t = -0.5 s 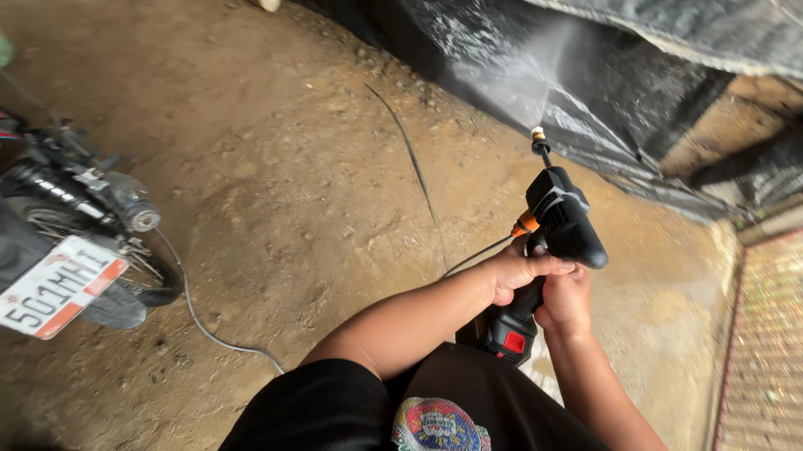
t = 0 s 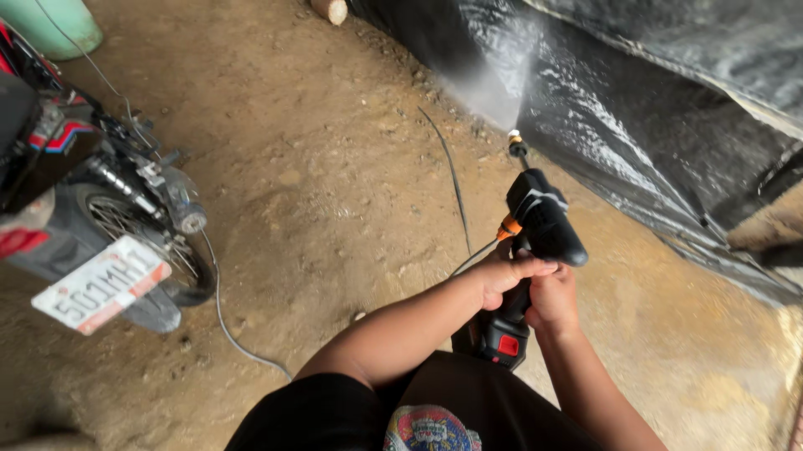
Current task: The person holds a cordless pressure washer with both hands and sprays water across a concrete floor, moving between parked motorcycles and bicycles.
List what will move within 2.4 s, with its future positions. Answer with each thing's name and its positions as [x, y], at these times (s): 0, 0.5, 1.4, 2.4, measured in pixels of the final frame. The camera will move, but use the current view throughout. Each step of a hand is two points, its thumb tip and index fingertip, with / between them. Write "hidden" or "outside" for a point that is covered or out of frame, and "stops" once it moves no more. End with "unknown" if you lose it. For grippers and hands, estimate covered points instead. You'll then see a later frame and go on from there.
black cordless pressure washer: [537, 222] [436, 133] [412, 97] [423, 28]
left hand: [549, 265]/[539, 241] [444, 154]/[450, 157] [422, 109]/[425, 120] [434, 47]/[434, 46]
right hand: [524, 254]/[524, 246] [430, 157]/[430, 155] [410, 119]/[409, 118] [419, 56]/[420, 53]

